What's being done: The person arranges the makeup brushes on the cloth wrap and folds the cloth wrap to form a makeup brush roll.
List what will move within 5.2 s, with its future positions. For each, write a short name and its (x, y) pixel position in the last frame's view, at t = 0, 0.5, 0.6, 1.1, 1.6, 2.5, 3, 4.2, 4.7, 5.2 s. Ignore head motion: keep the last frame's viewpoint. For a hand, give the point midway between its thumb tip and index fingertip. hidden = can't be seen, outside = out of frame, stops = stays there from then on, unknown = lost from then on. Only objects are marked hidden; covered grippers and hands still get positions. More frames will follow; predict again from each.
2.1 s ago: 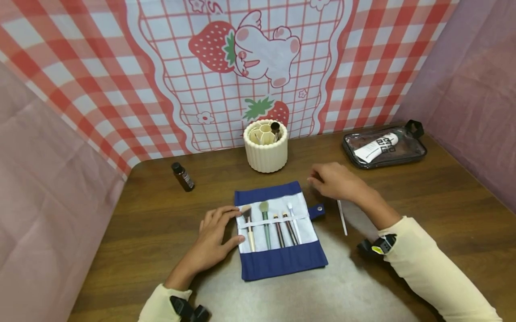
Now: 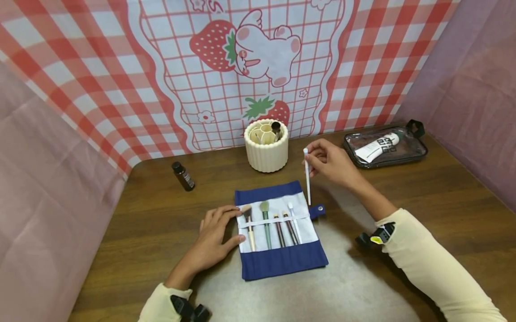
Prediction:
blue and white cloth brush wrap: (279, 231) (279, 231) (279, 231) (279, 231) (279, 231) (279, 231) (278, 230) (291, 225) (291, 225) (289, 220)
slim white makeup brush: (307, 176) (300, 189) (301, 194) (302, 217) (305, 223) (290, 197) stops
left hand: (244, 224) (243, 225) (243, 225) (243, 224) (243, 225) (240, 211) (239, 213) (268, 268) (266, 261) (263, 245)
right hand: (305, 155) (296, 170) (296, 174) (298, 197) (300, 206) (269, 246) (269, 278) (327, 235) (331, 251) (329, 237)

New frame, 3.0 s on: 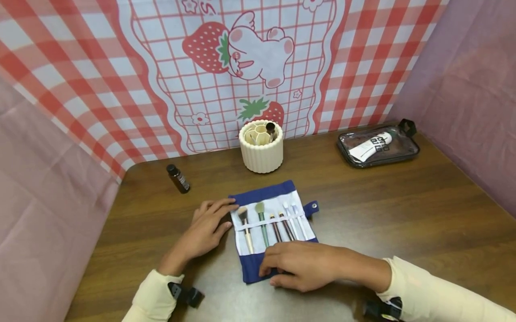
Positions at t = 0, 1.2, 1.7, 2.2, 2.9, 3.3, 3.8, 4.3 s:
blue and white cloth brush wrap: (274, 231) (287, 225) (287, 225) (285, 220) (285, 220) (284, 217) stops
left hand: (235, 214) (264, 268) (262, 262) (259, 246) (261, 250) (258, 243) (256, 235) (258, 239)
right hand: (265, 278) (323, 234) (326, 250) (324, 236) (319, 244) (319, 234) (317, 228) (315, 231)

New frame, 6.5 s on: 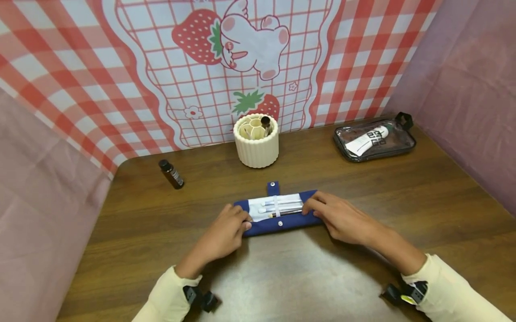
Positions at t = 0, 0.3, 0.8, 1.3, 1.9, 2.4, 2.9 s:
right hand: (308, 214) (305, 220) (303, 212) (304, 210) (302, 208) (282, 204) (276, 209)

